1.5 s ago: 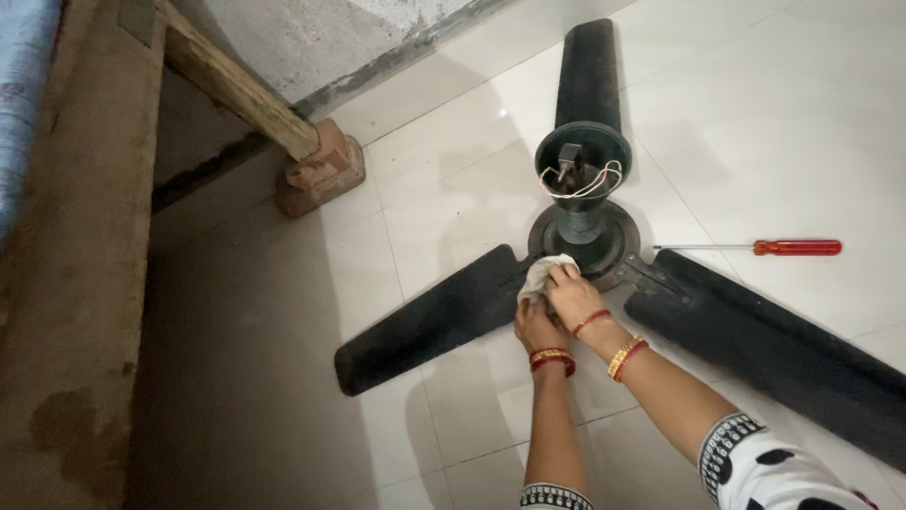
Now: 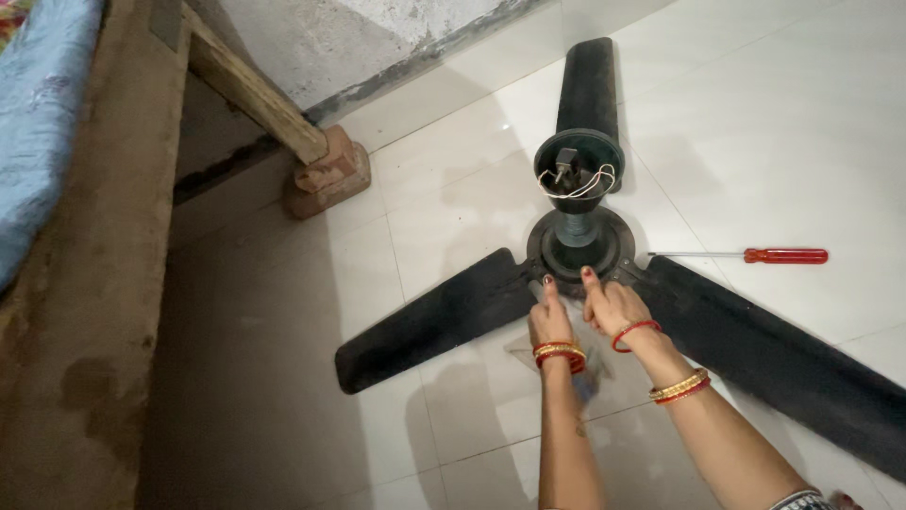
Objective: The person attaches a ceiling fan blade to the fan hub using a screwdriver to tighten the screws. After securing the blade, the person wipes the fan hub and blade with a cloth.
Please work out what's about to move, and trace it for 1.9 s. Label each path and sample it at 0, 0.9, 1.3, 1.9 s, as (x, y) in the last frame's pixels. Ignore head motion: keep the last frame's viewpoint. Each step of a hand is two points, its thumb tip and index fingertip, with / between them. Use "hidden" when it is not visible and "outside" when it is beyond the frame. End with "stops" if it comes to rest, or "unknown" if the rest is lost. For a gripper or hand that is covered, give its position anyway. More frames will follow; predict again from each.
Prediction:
left hand: (549, 279)/(563, 321) (562, 255)/(574, 298) (570, 253)/(581, 297) (567, 253)/(586, 295)
right hand: (587, 270)/(590, 320) (613, 247)/(609, 309) (614, 245)/(609, 307) (605, 248)/(605, 304)

